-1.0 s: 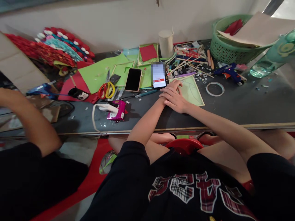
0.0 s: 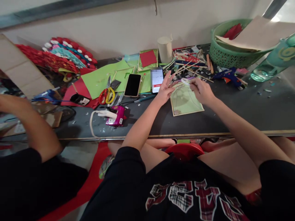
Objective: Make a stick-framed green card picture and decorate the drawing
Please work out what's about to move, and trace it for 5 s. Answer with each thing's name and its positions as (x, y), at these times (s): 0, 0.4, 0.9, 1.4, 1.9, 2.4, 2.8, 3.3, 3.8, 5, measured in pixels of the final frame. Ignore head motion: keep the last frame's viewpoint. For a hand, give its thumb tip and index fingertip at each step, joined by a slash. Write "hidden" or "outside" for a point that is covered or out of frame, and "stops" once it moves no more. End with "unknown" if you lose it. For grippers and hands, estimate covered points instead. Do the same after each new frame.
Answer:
thin white tape roll: (189, 82) (182, 88) (183, 82) (184, 82) (185, 83) (185, 83) (188, 82) (186, 86) (185, 82) (186, 83)
left hand: (175, 86)/(174, 71) (179, 89)/(178, 78) (181, 89)/(183, 86) (182, 90)/(181, 78) (139, 85)/(127, 83) (140, 83)/(130, 79) (160, 80)/(163, 77) (180, 90)/(182, 80) (182, 89)/(181, 76) (142, 87)/(129, 84)
right hand: (191, 86)/(189, 86) (181, 91)/(177, 92) (183, 88)/(178, 88) (181, 91)/(178, 92) (182, 90)/(179, 89) (182, 89)/(180, 89) (184, 88)/(181, 87) (184, 89)/(180, 86) (182, 91)/(178, 86) (181, 90)/(178, 85)

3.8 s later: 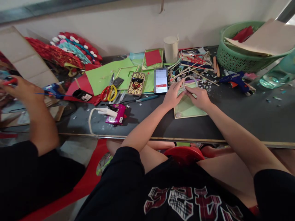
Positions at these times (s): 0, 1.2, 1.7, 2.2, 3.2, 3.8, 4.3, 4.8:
black-screen phone in patterned case: (136, 83) (138, 83) (114, 73) (110, 78) (93, 98) stops
left hand: (185, 92)/(186, 78) (145, 86)/(133, 82) (120, 69)/(112, 72) unknown

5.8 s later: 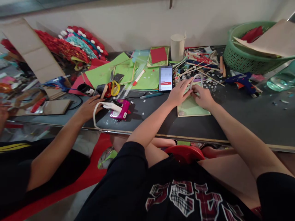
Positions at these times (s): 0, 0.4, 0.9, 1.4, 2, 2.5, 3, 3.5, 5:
thin white tape roll: (197, 82) (197, 82) (197, 85) (200, 83) (200, 89) (207, 87) (221, 89) (223, 90) (223, 90)
left hand: (191, 90)/(194, 78) (191, 90)/(194, 78) (191, 91)/(195, 81) (192, 91)/(194, 86) (193, 91)/(192, 91) (193, 92)/(194, 93) (193, 93)/(197, 93) (188, 92)/(194, 92) (186, 97)/(190, 98)
right hand: (191, 94)/(189, 92) (191, 94)/(189, 92) (193, 93)/(190, 90) (195, 86)/(193, 91) (194, 92)/(193, 95) (203, 87)/(202, 93) (213, 93)/(214, 94) (194, 91)/(194, 94) (195, 98)/(194, 97)

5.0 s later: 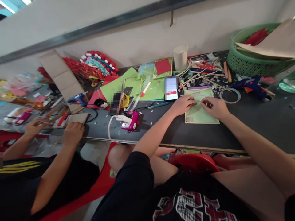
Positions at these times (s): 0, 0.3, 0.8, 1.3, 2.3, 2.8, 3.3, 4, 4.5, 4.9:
left hand: (192, 104)/(196, 105) (190, 104)/(194, 104) (188, 102)/(185, 102) (186, 101)/(184, 103) (186, 99)/(189, 96) (194, 103)/(194, 103) (194, 104)/(194, 106) (196, 106)/(198, 105) (191, 100)/(192, 98) (191, 100)/(192, 99)
right hand: (202, 105)/(200, 104) (203, 103)/(204, 99) (211, 100)/(218, 91) (212, 100)/(218, 89) (205, 100)/(205, 96) (200, 104)/(197, 104) (202, 104)/(197, 103) (201, 107)/(201, 108) (211, 96)/(208, 89) (215, 97)/(206, 104)

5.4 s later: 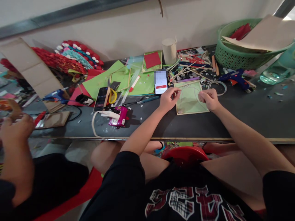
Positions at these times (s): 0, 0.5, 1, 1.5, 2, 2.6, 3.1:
left hand: (180, 92)/(180, 92) (182, 95)/(183, 95) (184, 99)/(185, 92) (186, 97)/(185, 98) (187, 99)/(186, 98) (184, 96)/(184, 96) (183, 98)/(184, 98)
right hand: (198, 92)/(204, 103) (199, 91)/(199, 101) (193, 95)/(189, 97) (191, 97)/(187, 97) (188, 99)/(189, 99) (190, 97)/(193, 101) (192, 94)/(192, 102)

